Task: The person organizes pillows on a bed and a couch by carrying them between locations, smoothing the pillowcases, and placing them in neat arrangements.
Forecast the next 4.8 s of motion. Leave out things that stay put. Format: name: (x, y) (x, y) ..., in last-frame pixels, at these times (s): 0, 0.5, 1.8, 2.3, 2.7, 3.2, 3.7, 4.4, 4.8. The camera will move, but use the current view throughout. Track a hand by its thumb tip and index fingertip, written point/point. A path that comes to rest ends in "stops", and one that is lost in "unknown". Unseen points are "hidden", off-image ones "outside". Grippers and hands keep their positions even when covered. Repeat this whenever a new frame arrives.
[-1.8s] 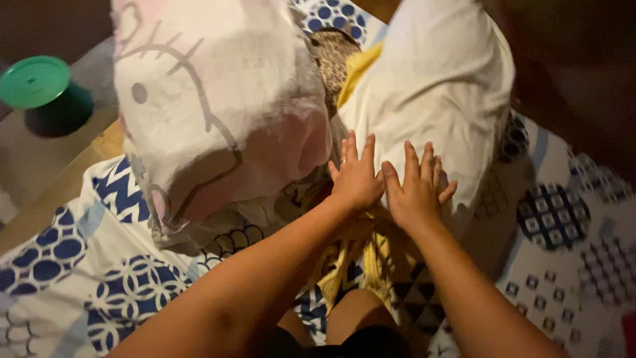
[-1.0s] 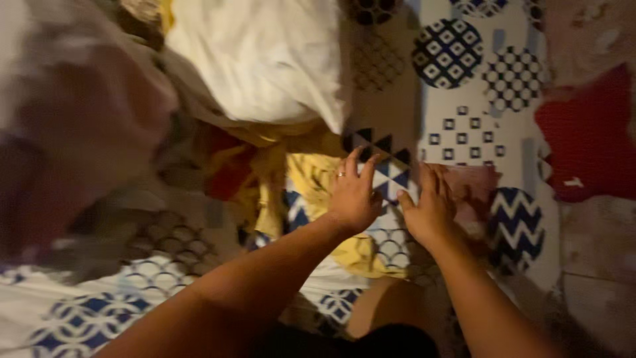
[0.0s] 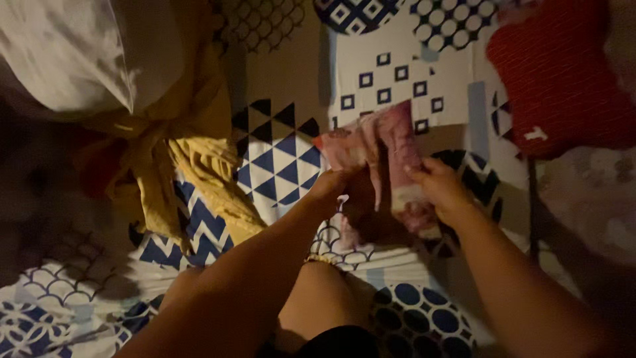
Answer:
small pink printed pillow: (380, 174) (413, 137) (383, 140) (376, 54) outside outside outside outside outside
red bottle-print pillow: (558, 82) (522, 140) (474, 132) (454, 123) (427, 61) outside outside outside outside
left hand: (359, 165)/(360, 175) (388, 141)/(396, 147) (367, 141)/(374, 151) (370, 61)/(409, 81) (360, 43)/(370, 51) outside outside outside outside
right hand: (408, 170)/(407, 168) (492, 150)/(526, 124) (499, 172)/(497, 155) (514, 134)/(483, 134) (465, 8)/(474, 43) outside outside outside outside

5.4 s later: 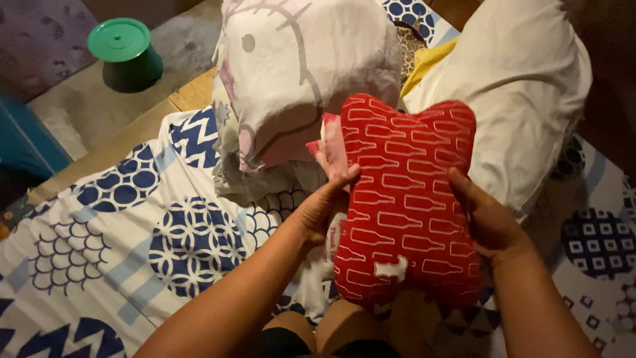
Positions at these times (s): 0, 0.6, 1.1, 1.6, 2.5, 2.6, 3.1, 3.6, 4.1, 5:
small pink printed pillow: (333, 159) (355, 164) (380, 135) (377, 138) hidden hidden hidden hidden (510, 93) (413, 83)
red bottle-print pillow: (407, 199) (422, 218) (440, 188) (425, 174) (427, 201) (432, 203) (447, 162) (426, 151) (421, 136) (353, 125)
left hand: (355, 168)/(375, 175) (372, 172)/(400, 189) (382, 155)/(383, 159) (387, 157)/(377, 160) (412, 206)/(385, 180) (415, 210)/(390, 181) (419, 172)/(391, 141) (389, 155)/(377, 131) (376, 131)/(373, 128) (315, 117)/(320, 121)
right hand: (449, 170)/(423, 166) (469, 202)/(444, 200) (452, 191)/(456, 168) (453, 158)/(446, 163) (465, 214)/(477, 205) (472, 221)/(487, 204) (490, 193)/(509, 165) (450, 183)/(446, 164) (482, 146)/(480, 136) (398, 117)/(394, 110)

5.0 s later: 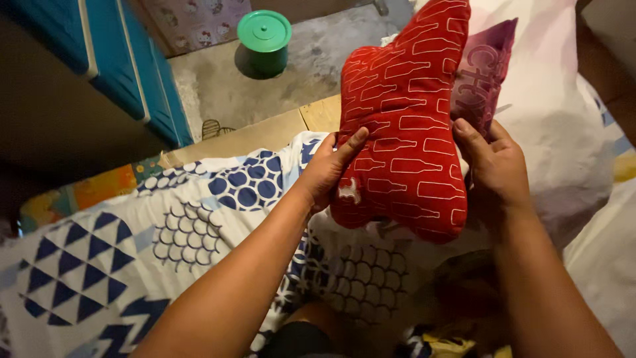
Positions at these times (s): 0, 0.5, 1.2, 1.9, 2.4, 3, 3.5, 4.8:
small pink printed pillow: (482, 80) (431, 90) (473, 115) (481, 149) (485, 117) hidden hidden hidden
red bottle-print pillow: (405, 134) (384, 149) (432, 169) (437, 200) (458, 186) (537, 179) (480, 187) (484, 150)
left hand: (362, 130)/(364, 129) (349, 153)/(364, 151) (403, 171)/(392, 158) (425, 212)/(376, 184) (453, 193)/(409, 177) (533, 196)/(514, 147) (478, 166)/(426, 133) (455, 144)/(439, 114)
right hand: (463, 123)/(456, 113) (434, 134)/(426, 135) (455, 178)/(447, 177) (462, 215)/(451, 216) (514, 175)/(482, 179) (635, 183)/(576, 179) (472, 200)/(518, 183) (464, 178)/(527, 168)

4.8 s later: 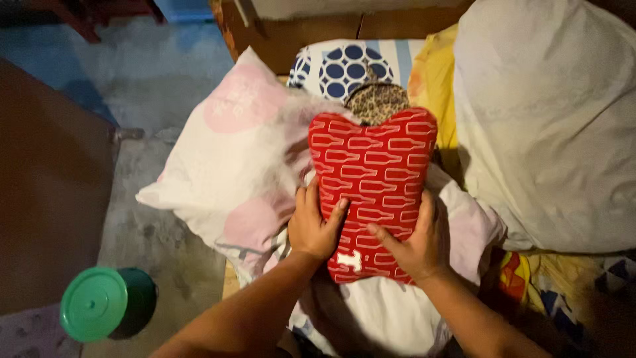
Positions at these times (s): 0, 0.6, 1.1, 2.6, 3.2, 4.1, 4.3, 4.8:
small pink printed pillow: hidden hidden hidden hidden (372, 187) (238, 84) stops
red bottle-print pillow: (371, 191) (376, 221) (387, 226) (465, 198) (464, 157) (471, 125) stops
left hand: (344, 201)/(319, 177) (345, 216)/(323, 186) (339, 214)/(324, 185) (425, 159)/(413, 143) (440, 178)/(421, 132) (426, 303)/(414, 221) (414, 327)/(408, 247) (394, 335)/(387, 263)
right hand: (368, 229)/(412, 186) (371, 245)/(429, 209) (367, 248)/(429, 212) (475, 255)/(553, 251) (430, 277)/(511, 271) outside outside outside

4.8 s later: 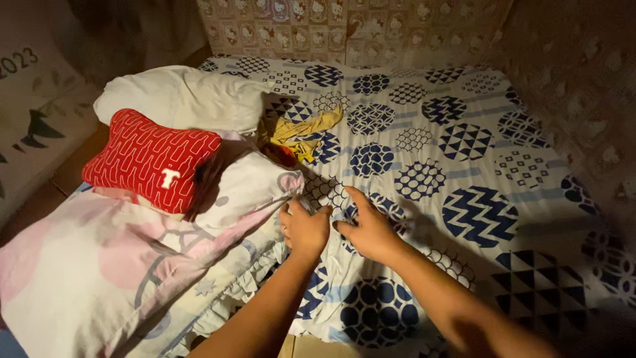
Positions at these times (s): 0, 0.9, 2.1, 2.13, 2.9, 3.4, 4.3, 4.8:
left hand: (330, 209)/(295, 200) (363, 205)/(332, 198) (364, 198)/(341, 194) (364, 199)/(341, 195) (337, 158)/(328, 167) (327, 132)/(319, 139) (306, 126)/(297, 131) (262, 121)/(252, 119)
right hand: (342, 229)/(352, 192) (373, 231)/(365, 197) (369, 216)/(365, 189) (368, 216)/(364, 188) (351, 172)/(346, 152) (341, 143)/(333, 123) (319, 141)/(317, 118) (267, 137)/(274, 116)

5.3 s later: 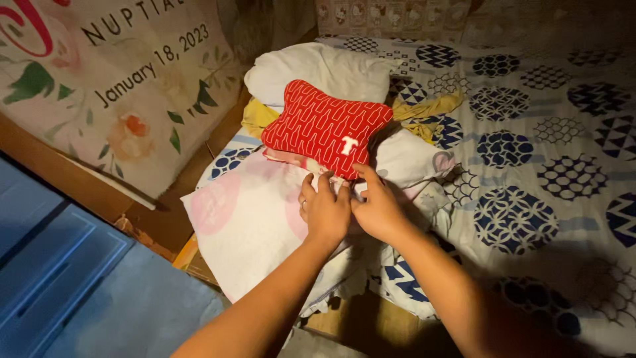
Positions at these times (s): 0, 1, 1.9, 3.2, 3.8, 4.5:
small pink printed pillow: (296, 162) (296, 162) (296, 162) (296, 162) (303, 117) hidden
red bottle-print pillow: (326, 127) (326, 127) (326, 127) (323, 92) (313, 98) (256, 125)
left hand: (346, 186)/(330, 173) (360, 174)/(345, 159) (373, 155)/(356, 140) (318, 142)/(306, 148) (297, 143)/(306, 151) (249, 143)/(255, 147)
right hand: (347, 195)/(356, 162) (365, 182)/(366, 153) (378, 164)/(379, 139) (348, 88)/(362, 112) (334, 106)/(337, 115) (309, 139)/(304, 140)

